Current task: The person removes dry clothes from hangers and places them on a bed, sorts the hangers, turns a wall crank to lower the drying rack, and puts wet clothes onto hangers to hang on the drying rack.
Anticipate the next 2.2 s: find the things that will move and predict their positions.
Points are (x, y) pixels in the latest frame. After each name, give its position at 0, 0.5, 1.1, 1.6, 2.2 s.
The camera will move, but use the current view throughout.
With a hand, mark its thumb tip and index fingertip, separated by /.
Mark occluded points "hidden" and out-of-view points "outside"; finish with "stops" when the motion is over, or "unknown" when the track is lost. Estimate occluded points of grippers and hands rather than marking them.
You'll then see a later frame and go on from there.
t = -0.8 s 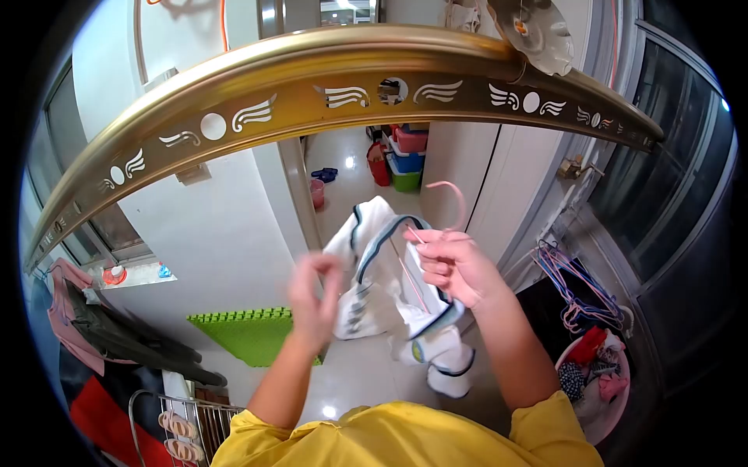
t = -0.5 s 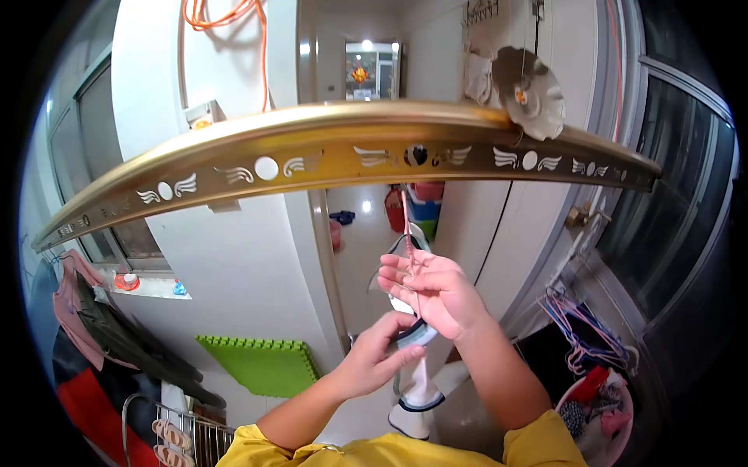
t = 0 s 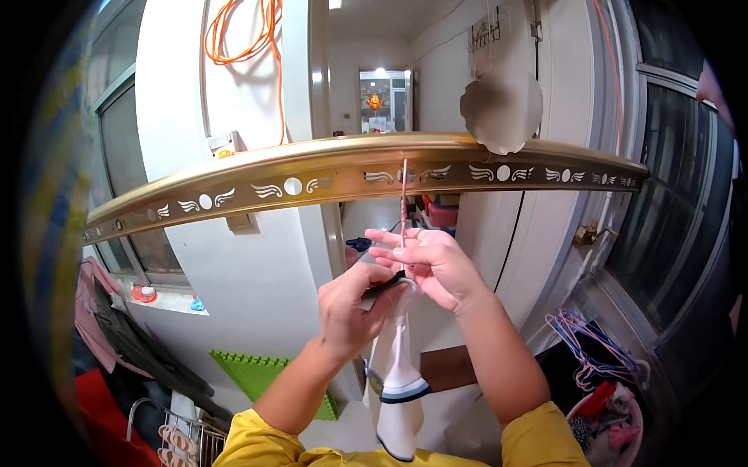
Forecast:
pink plastic hanger: (403, 228) (395, 243) (409, 245) (407, 257) (384, 250)
white shirt with dark trim: (395, 344) (388, 312) (398, 333) (406, 317) (391, 300)
left hand: (399, 285)/(385, 279) (383, 334)/(396, 328) (402, 327)/(398, 297) (401, 330)/(401, 298) (399, 340)/(385, 306)
right hand: (400, 247)/(391, 236) (393, 258)/(387, 246) (402, 254)/(401, 270) (417, 285)/(420, 275) (378, 315)/(386, 269)

